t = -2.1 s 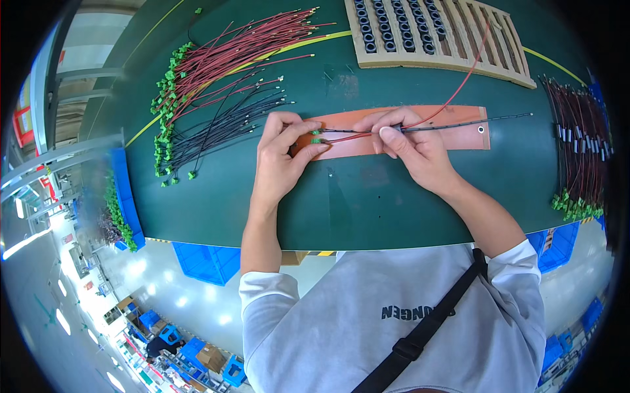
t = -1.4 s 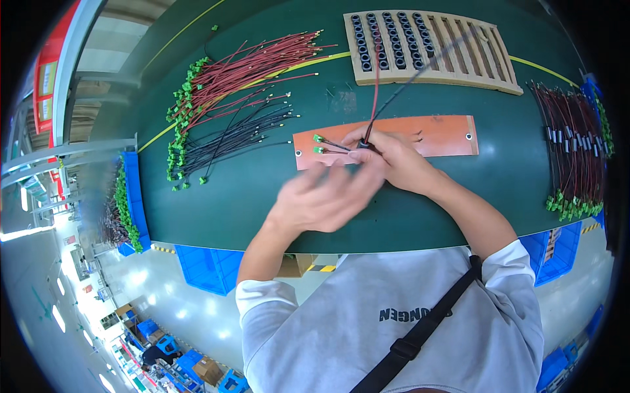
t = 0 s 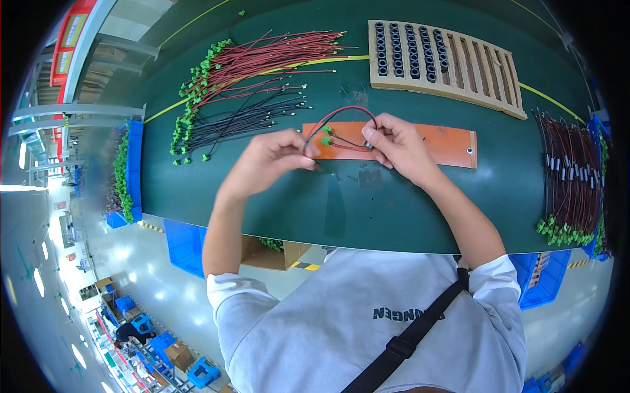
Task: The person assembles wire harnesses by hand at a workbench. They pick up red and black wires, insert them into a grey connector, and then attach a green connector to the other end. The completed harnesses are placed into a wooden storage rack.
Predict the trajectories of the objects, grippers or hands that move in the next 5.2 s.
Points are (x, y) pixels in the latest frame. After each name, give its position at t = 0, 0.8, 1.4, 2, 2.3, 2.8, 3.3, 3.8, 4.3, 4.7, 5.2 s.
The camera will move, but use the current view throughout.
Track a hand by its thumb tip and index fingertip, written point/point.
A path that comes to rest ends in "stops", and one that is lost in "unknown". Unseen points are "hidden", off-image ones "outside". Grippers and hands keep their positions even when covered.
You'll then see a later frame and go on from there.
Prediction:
red and black wire harness with grey ferrite sleeve: (368, 143) (370, 137) (369, 136) (368, 132) (377, 137) (395, 144) (398, 144) (387, 143) (391, 146) (391, 150) (391, 152)
left hand: (310, 162)/(309, 155) (342, 140)/(336, 134) (345, 155)/(342, 153) (365, 140)/(365, 135) (374, 147)/(373, 127) (399, 132)/(404, 138) (401, 143)/(402, 145) (377, 155)/(379, 131) (378, 147)/(381, 134) (379, 149)/(383, 143) (380, 149)/(383, 144)
right hand: (366, 130)/(367, 138) (369, 121)/(369, 129) (368, 119)/(368, 127) (377, 125)/(369, 124) (401, 136)/(395, 126) (438, 140)/(429, 138) (425, 138)/(421, 136) (423, 134)/(424, 134) (408, 150)/(414, 132) (404, 151)/(404, 144) (406, 156)/(403, 146)

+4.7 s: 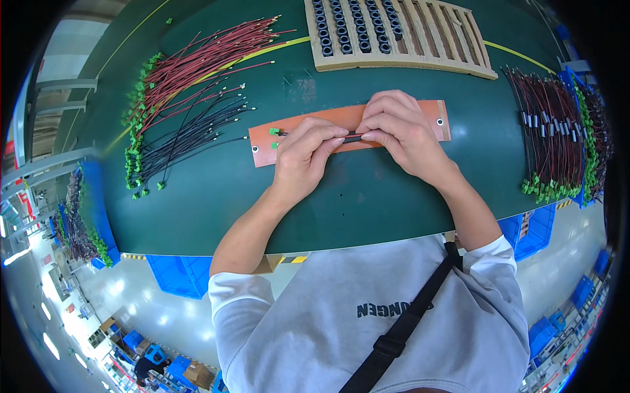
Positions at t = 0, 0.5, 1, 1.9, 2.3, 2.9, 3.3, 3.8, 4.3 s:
red and black wire harness with grey ferrite sleeve: (351, 138) (352, 140) (353, 139) (338, 138) (343, 131) stops
left hand: (337, 140)/(341, 132) (340, 139)/(341, 132) (338, 148)/(341, 144) (324, 130)/(321, 124) (331, 140)/(327, 131) (316, 138)/(321, 128) (299, 130)/(299, 118) (277, 139)/(283, 125) (262, 130)/(268, 110)
right hand: (367, 137)/(365, 129) (370, 142)/(364, 131) (382, 121)/(377, 113) (349, 165)/(351, 140) (341, 136)/(332, 128) (341, 130)/(334, 126) (341, 132)/(335, 126) (341, 133)/(333, 127) (337, 137)/(333, 132)

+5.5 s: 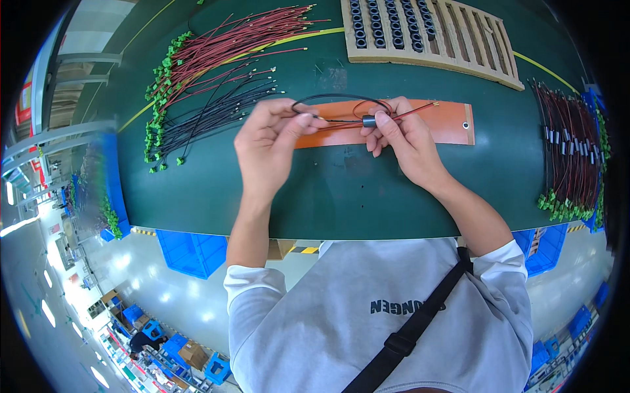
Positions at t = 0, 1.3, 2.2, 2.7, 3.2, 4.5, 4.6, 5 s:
red and black wire harness with grey ferrite sleeve: (369, 121) (368, 123) (370, 121) (375, 127) (377, 128) (385, 114) stops
left hand: (303, 116)/(298, 105) (349, 122)/(353, 117) (361, 131)/(354, 126) (367, 136)/(355, 111) (371, 142)/(368, 130) (404, 116)/(401, 116) (403, 115)/(400, 115) (402, 121)/(402, 120)
right hand: (380, 113)/(374, 118) (379, 116)/(376, 119) (396, 123)/(396, 123) (406, 120)/(411, 88) (418, 122)/(412, 117) (448, 110)/(443, 103) (446, 111)/(442, 102) (434, 111)/(428, 110)

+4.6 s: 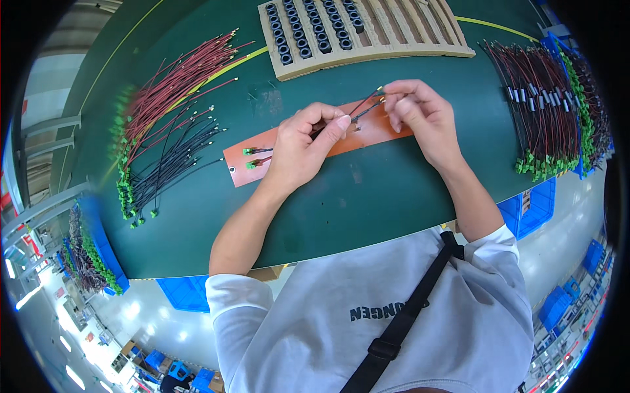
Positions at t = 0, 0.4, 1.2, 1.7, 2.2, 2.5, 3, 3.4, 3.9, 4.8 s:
red and black wire harness with grey ferrite sleeve: (327, 126) (329, 129) (328, 133) (320, 135) (324, 134) (333, 131) (343, 128) (342, 129) (341, 133) (341, 127)
left hand: (346, 121)/(344, 122) (346, 128)/(347, 126) (345, 133)/(346, 130) (301, 106)/(309, 104) (318, 143)/(315, 137) (331, 138)/(324, 122) (340, 132)/(336, 110) (340, 135)/(333, 110) (395, 116)/(391, 116) (392, 115)/(387, 116)
right hand: (389, 106)/(383, 97) (377, 108)/(372, 108) (376, 106)/(371, 108) (380, 109)/(384, 108) (381, 117)/(391, 120) (387, 119)/(398, 122) (397, 116)/(407, 120) (410, 108)/(420, 117) (408, 111)/(418, 119) (402, 112)/(406, 110)

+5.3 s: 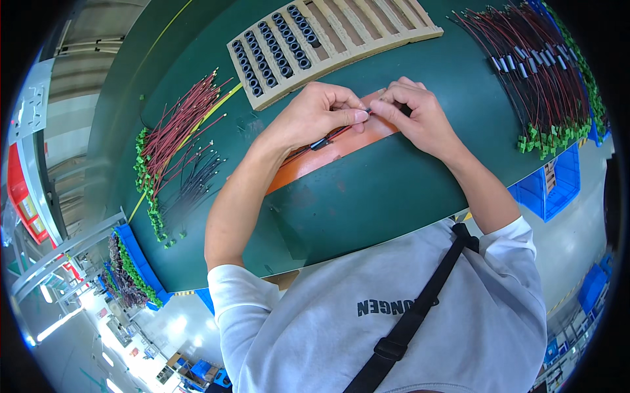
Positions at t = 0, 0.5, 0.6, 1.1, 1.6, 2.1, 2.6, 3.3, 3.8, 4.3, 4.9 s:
red and black wire harness with grey ferrite sleeve: (319, 143) (319, 143) (319, 144) (320, 144) (320, 146) (323, 137) (321, 146) (314, 142) (319, 137) (318, 158) (549, 72)
left hand: (366, 114)/(364, 120) (365, 113)/(364, 123) (366, 113)/(365, 123) (366, 115)/(364, 122) (369, 119)/(370, 120) (330, 140)/(323, 119) (320, 150)/(317, 132) (319, 148)/(323, 132) (245, 147)/(246, 131) (312, 167)/(300, 140) (352, 188)/(352, 180)
right hand: (373, 109)/(378, 108) (370, 109)/(385, 111) (370, 109)/(386, 111) (371, 109)/(385, 112) (376, 111)/(388, 114) (375, 103)/(387, 109) (371, 97)/(385, 106) (375, 110)/(385, 113) (364, 134)/(360, 116) (341, 174)/(341, 160) (548, 72)/(554, 75)

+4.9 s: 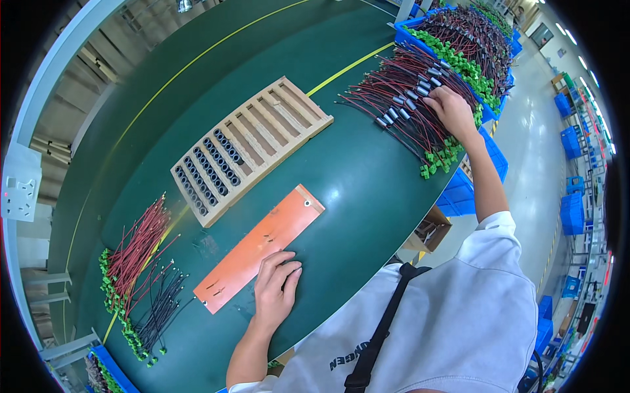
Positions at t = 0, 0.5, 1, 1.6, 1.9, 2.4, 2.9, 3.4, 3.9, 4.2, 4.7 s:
red and black wire harness with grey ferrite sleeve: (429, 97) (400, 101) hidden hidden hidden hidden hidden hidden hidden hidden hidden
grey ferrite sleeve: (241, 162) (241, 162) (242, 157) (245, 146) (253, 134) (248, 144) (249, 144) (258, 123) (276, 231) (280, 215) (282, 209)
red and black wire pair with green connectors: hidden hidden hidden hidden hidden hidden hidden (107, 371) (255, 267) (263, 260) (264, 257)
left hand: (300, 271)/(297, 265) (292, 279)/(289, 275) outside outside (100, 315)/(96, 312) (124, 288)/(120, 283) (122, 281)/(118, 277) (92, 367)/(90, 360) (252, 274)/(260, 268) (264, 261)/(273, 255) (267, 260)/(273, 250)
right hand: (427, 98)/(434, 97) (398, 105)/(398, 94) (242, 160)/(247, 146) (248, 148)/(251, 137) (255, 130)/(257, 125) (251, 138)/(254, 132) (249, 140)/(253, 134) (260, 117)/(253, 111) (270, 231)/(262, 239) (274, 229)/(262, 216) (277, 222)/(264, 204)

